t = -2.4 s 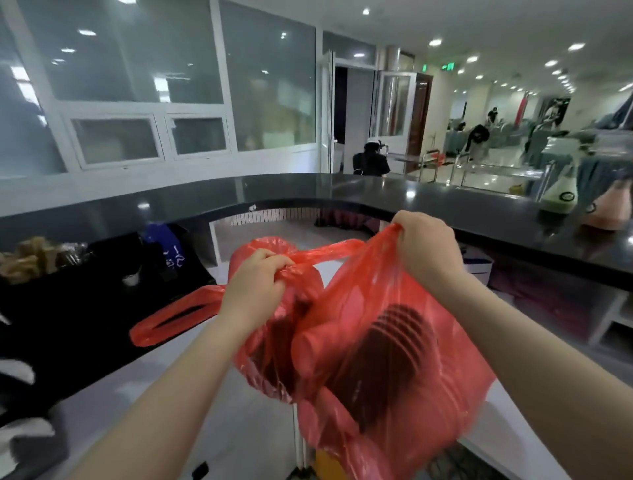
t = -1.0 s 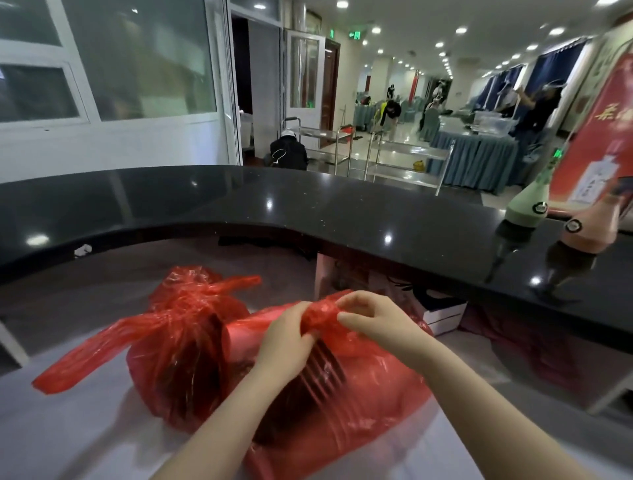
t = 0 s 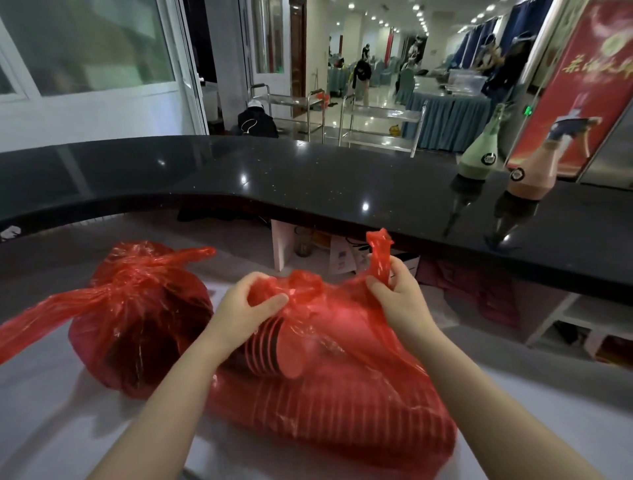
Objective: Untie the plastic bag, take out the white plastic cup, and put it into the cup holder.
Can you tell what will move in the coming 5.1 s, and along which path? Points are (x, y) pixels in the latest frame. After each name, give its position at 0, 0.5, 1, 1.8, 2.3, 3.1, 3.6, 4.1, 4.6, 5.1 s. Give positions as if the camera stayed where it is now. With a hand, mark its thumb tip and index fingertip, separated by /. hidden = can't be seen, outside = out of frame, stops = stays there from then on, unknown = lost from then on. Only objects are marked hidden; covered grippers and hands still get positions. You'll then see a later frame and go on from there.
small red plastic bag: (139, 322) (139, 322) (139, 322) (139, 322) (139, 322) (121, 336) (111, 336) (130, 321) (143, 328) (146, 333)
large red plastic bag of paper cups: (331, 374) (326, 376) (324, 376) (309, 325) stops
left hand: (288, 297)/(280, 283) (275, 266)/(271, 289) (249, 377)/(232, 300) (278, 364)/(236, 283) (157, 335)/(119, 286) (37, 345)/(69, 323) (77, 330)/(77, 327) (113, 311)/(83, 265) (12, 350)/(8, 333) (114, 335)/(112, 302)
right hand: (367, 277)/(364, 261) (377, 292)/(399, 348) (364, 450)/(361, 340) (351, 375)/(354, 303) (227, 311)/(227, 276) (154, 293)/(122, 293) (148, 274)/(155, 272) (167, 289)/(126, 262) (226, 246)/(211, 232) (190, 291)/(177, 286)

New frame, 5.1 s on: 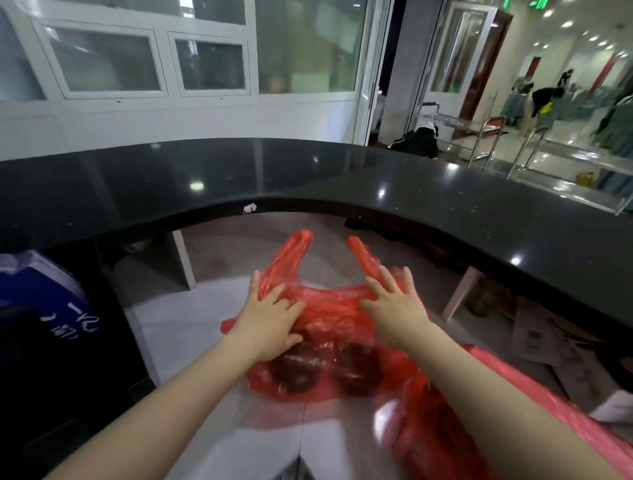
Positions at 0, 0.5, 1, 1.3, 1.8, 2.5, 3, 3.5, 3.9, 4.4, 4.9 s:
small red plastic bag: (324, 341) (317, 337) (323, 335) (323, 339) (315, 341) (306, 347) (302, 336) (322, 330) stops
stack of white plastic cup lids: hidden hidden (347, 327) (347, 327) (347, 327) (347, 327) (347, 327) (335, 325) (344, 327) (337, 323) (255, 402)
left hand: (303, 332)/(305, 298) (253, 328)/(274, 305) (227, 395)/(235, 389) (252, 387)/(251, 389) (338, 379)/(351, 354) (283, 350)/(279, 287) (294, 320)/(293, 277) (326, 349)/(319, 306) (350, 355)/(335, 303) (325, 349)/(316, 277) (240, 446)/(218, 348)
right hand: (373, 317)/(358, 304) (360, 364)/(381, 363) (408, 323)/(402, 308) (384, 348)/(385, 302) (357, 347)/(361, 300) (377, 334)/(357, 313) (368, 336)/(362, 300) (365, 336)/(348, 321) (379, 340)/(360, 310) (342, 318)/(343, 282) (258, 411)/(242, 336)

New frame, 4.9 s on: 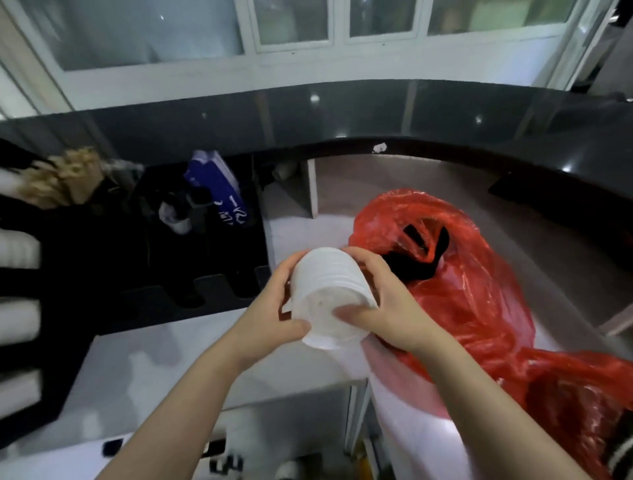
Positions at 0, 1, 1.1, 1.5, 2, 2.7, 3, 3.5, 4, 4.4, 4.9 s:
stack of white plastic cup lids: (331, 297) (110, 293) (100, 293) outside outside outside outside outside outside outside outside
left hand: (313, 329)/(315, 253) (125, 315)/(112, 261) (117, 325)/(103, 261) outside outside outside outside outside outside outside outside
right hand: (335, 313)/(337, 251) (127, 320)/(153, 251) (129, 316)/(146, 247) (39, 320)/(23, 236) outside outside outside outside outside outside outside

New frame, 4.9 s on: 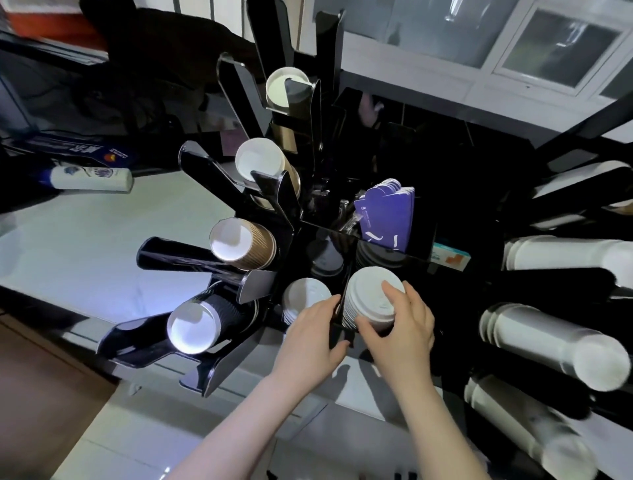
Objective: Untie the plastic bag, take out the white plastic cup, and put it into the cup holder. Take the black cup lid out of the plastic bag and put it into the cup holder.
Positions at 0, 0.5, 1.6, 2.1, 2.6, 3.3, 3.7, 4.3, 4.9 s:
left hand: (347, 338)/(341, 291) (357, 348)/(355, 284) unknown
right hand: (359, 319)/(383, 283) (372, 326)/(398, 287) unknown

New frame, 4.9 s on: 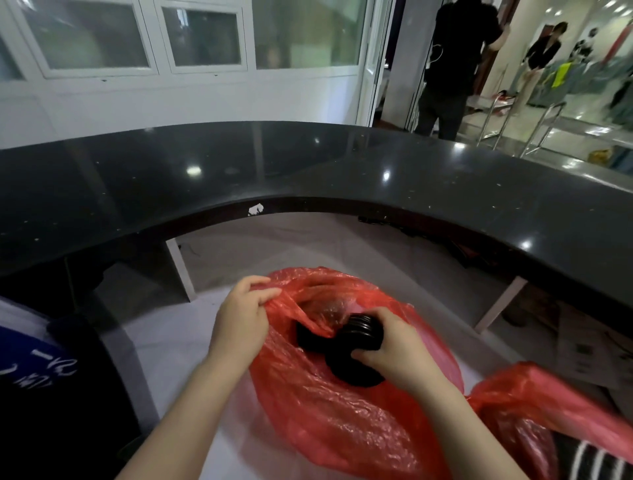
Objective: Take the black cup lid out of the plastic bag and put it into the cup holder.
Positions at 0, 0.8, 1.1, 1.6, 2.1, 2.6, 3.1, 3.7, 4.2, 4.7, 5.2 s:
small red plastic bag: (351, 374) (345, 343) (341, 333) (319, 362) (308, 391) (315, 377) (331, 379) stops
stack of black cup lids: (354, 349) (333, 308) (334, 302) (318, 332) (304, 352) (311, 357) (308, 357) (309, 351) (330, 310) (334, 285) (310, 307)
left hand: (252, 302)/(279, 286) (334, 270)/(328, 264) (339, 258)/(324, 262) (304, 270)/(305, 283) (287, 294)/(289, 308) (262, 307)/(270, 294) (313, 412)/(293, 325) (299, 364)/(292, 312) (321, 308)/(314, 276) (312, 269)/(320, 279) (263, 307)/(261, 295)
right hand: (356, 352)/(359, 320) (338, 323)/(330, 301) (338, 323)/(342, 285) (325, 363)/(320, 290) (312, 391)/(298, 312) (320, 394)/(310, 316) (316, 390)/(312, 310) (311, 365)/(325, 291) (342, 335)/(352, 257) (357, 279)/(355, 267) (339, 298)/(341, 270)

